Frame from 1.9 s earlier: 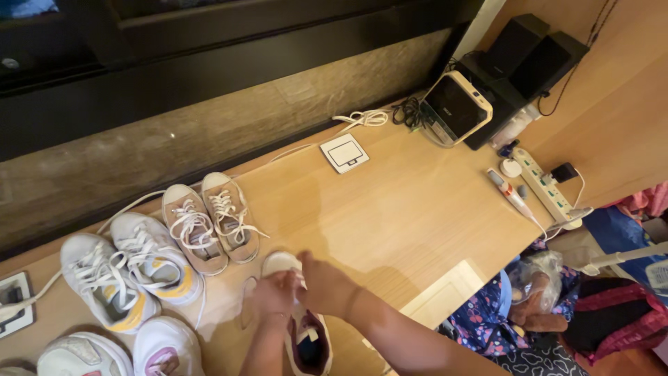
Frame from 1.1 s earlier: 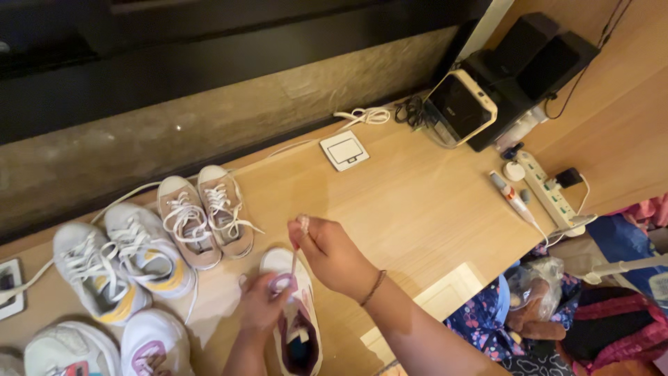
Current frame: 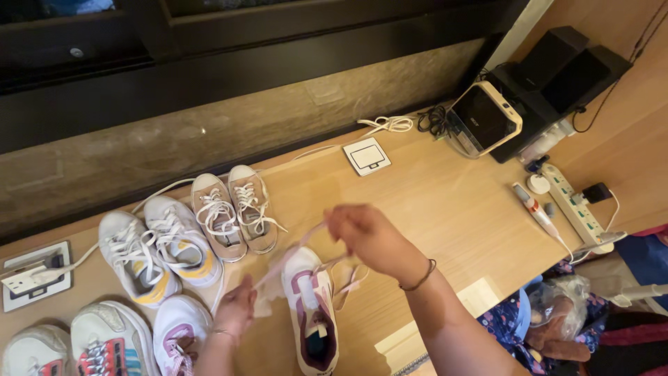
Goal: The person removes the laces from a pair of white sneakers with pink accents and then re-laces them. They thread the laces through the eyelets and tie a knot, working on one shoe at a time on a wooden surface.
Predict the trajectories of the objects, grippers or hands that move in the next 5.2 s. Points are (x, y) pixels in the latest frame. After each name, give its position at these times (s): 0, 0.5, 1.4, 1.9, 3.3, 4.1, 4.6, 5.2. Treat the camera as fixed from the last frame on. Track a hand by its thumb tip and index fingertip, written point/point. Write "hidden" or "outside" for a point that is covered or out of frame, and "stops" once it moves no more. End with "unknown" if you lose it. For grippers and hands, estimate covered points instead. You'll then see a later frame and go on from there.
white sneaker with pink accents: (311, 311) (311, 311) (311, 310) (311, 307) (312, 307) (312, 297) (309, 294) (307, 299)
pale pink shoelace: (301, 249) (294, 278) (314, 274) (316, 270) (322, 270) (326, 263) (332, 273) (317, 271)
left hand: (251, 279)/(255, 296) (285, 274)/(287, 282) (300, 283)/(296, 285) (299, 283)/(296, 280) (297, 286)/(294, 279) (284, 272)/(290, 280) (290, 272)/(289, 279) (266, 260)/(264, 267)
right hand: (331, 228)/(335, 243) (297, 268)/(299, 269) (306, 279)/(307, 279) (302, 282)/(306, 281) (300, 281)/(299, 282) (299, 276)/(298, 275) (297, 327)/(298, 303) (296, 318)/(298, 306)

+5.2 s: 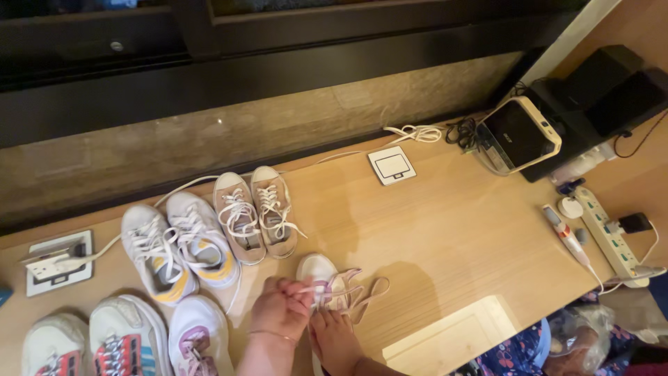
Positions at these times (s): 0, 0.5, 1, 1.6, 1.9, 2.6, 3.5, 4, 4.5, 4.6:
white sneaker with pink accents: (326, 316) (339, 369) (339, 369) (339, 369) (339, 369) (339, 369) (339, 369) (339, 369) (330, 327) (332, 328)
pale pink shoelace: (339, 290) (332, 337) (318, 313) (373, 336) (392, 355) (356, 275) (334, 275) (319, 273) (308, 280) (311, 285)
left hand: (288, 274)/(286, 281) (256, 289)/(251, 315) (272, 301)/(291, 295) (363, 312)/(378, 292) (383, 349)/(388, 295) (343, 308)/(344, 287) (319, 257)/(318, 263) (310, 272)/(307, 273) (327, 305)/(310, 285) (328, 306)/(315, 285)
right hand: (312, 334)/(315, 321) (343, 319)/(339, 310) (365, 329)/(370, 313) (374, 317)/(366, 299) (389, 324)/(380, 309) (427, 272)/(418, 269) (348, 269)/(345, 259) (307, 285)/(303, 285) (306, 285)/(303, 287) (309, 277)/(302, 276)

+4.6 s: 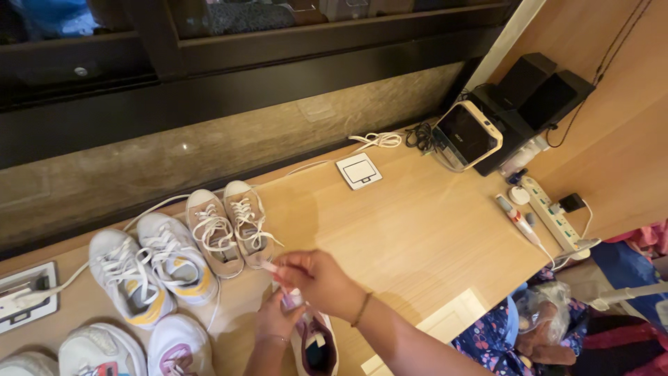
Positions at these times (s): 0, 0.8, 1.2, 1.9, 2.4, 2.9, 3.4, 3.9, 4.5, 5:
white sneaker with pink accents: (310, 326) (322, 343) (322, 343) (322, 343) (322, 343) (322, 343) (322, 343) (307, 321) (300, 319) (300, 320)
pale pink shoelace: (282, 280) (342, 270) (316, 223) (346, 254) (347, 278) (291, 288) (289, 301) (275, 293) (303, 293) (309, 293)
left hand: (305, 307)/(291, 289) (349, 276)/(351, 276) (301, 248)/(311, 248) (340, 269)/(351, 230) (342, 251)/(346, 274) (234, 207)/(255, 221) (269, 220)/(288, 228) (261, 247)/(275, 258) (310, 308)/(308, 313) (306, 311)/(308, 302)
right hand: (279, 272)/(273, 274) (345, 251)/(329, 247) (419, 196)/(401, 188) (354, 236)/(345, 224) (354, 247)/(335, 237) (316, 306)/(314, 304) (306, 287)/(295, 270) (313, 284)/(307, 281) (308, 282)/(304, 282) (308, 288)/(306, 287)

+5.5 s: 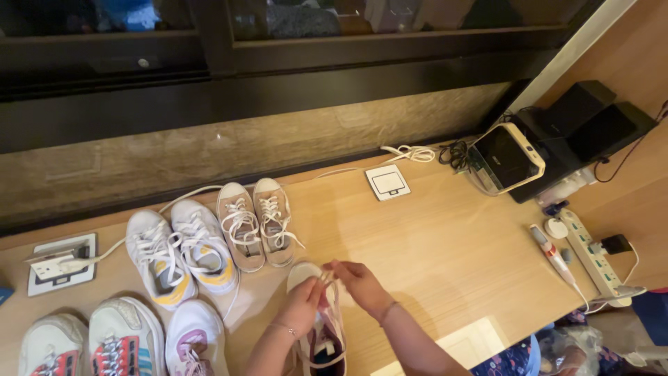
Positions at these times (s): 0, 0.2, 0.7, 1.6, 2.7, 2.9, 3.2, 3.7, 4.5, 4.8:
pale pink shoelace: (328, 284) (326, 308) (355, 262) (390, 256) (321, 294) (329, 290) (329, 290) (329, 289) (332, 288) (336, 286)
left hand: (322, 284)/(325, 292) (335, 262)/(338, 270) (334, 261)/(341, 260) (366, 232)/(365, 217) (314, 302)/(300, 311) (319, 309)/(307, 309) (310, 312)/(306, 307) (307, 313)/(306, 303) (305, 300)/(300, 300) (307, 294)/(306, 293)
right hand: (337, 268)/(327, 272) (335, 256)/(327, 249) (418, 245)/(398, 225) (444, 223)/(422, 203) (324, 299)/(322, 297) (316, 304)/(318, 303) (321, 301)/(320, 301) (316, 303)/(315, 301) (312, 304)/(310, 299) (309, 303)/(306, 298)

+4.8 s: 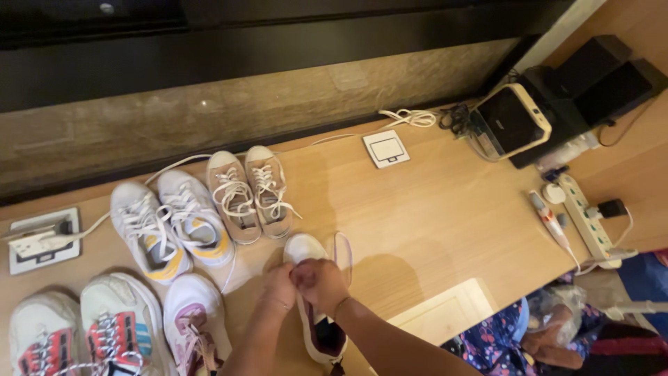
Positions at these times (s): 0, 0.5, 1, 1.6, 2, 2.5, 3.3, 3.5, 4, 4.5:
pale pink shoelace: (327, 261) (322, 262) (314, 254) (291, 232) (300, 259) (259, 294) (276, 292) (279, 283) (264, 275) (275, 274)
left hand: (296, 269)/(295, 268) (290, 279)/(291, 266) (307, 275)/(300, 273) (284, 244)/(296, 262) (304, 249)/(302, 255) (220, 232)/(215, 228) (279, 235)/(282, 217) (289, 254)/(294, 252) (295, 281)/(293, 279) (307, 276)/(303, 274)
right hand: (298, 280)/(295, 275) (304, 273)/(301, 270) (305, 238)/(290, 236) (326, 224)/(320, 223) (297, 281)/(300, 281) (266, 300)/(265, 296) (295, 261)/(286, 266) (298, 253)/(296, 257) (310, 292)/(308, 282) (323, 279)/(312, 268)

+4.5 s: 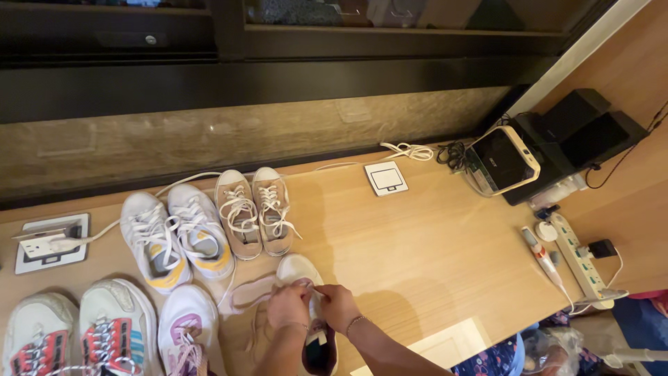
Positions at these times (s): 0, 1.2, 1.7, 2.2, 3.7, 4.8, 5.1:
white sneaker with pink accents: (312, 316) (312, 311) (318, 319) (325, 323) (357, 374) (339, 345) (330, 364)
pale pink shoelace: (280, 290) (292, 288) (331, 276) (329, 263) (342, 265) (324, 298) (286, 309)
left hand: (310, 295)/(307, 292) (311, 297)/(313, 287) (315, 296)/(312, 289) (309, 282)/(308, 289) (325, 286)/(318, 276) (315, 317)/(290, 311) (306, 320)/(297, 319)
right hand: (326, 297)/(316, 287) (328, 280)/(326, 281) (369, 246)/(365, 241) (407, 251)/(408, 243) (402, 313)/(412, 316) (363, 261)/(359, 255) (307, 307)/(306, 303)

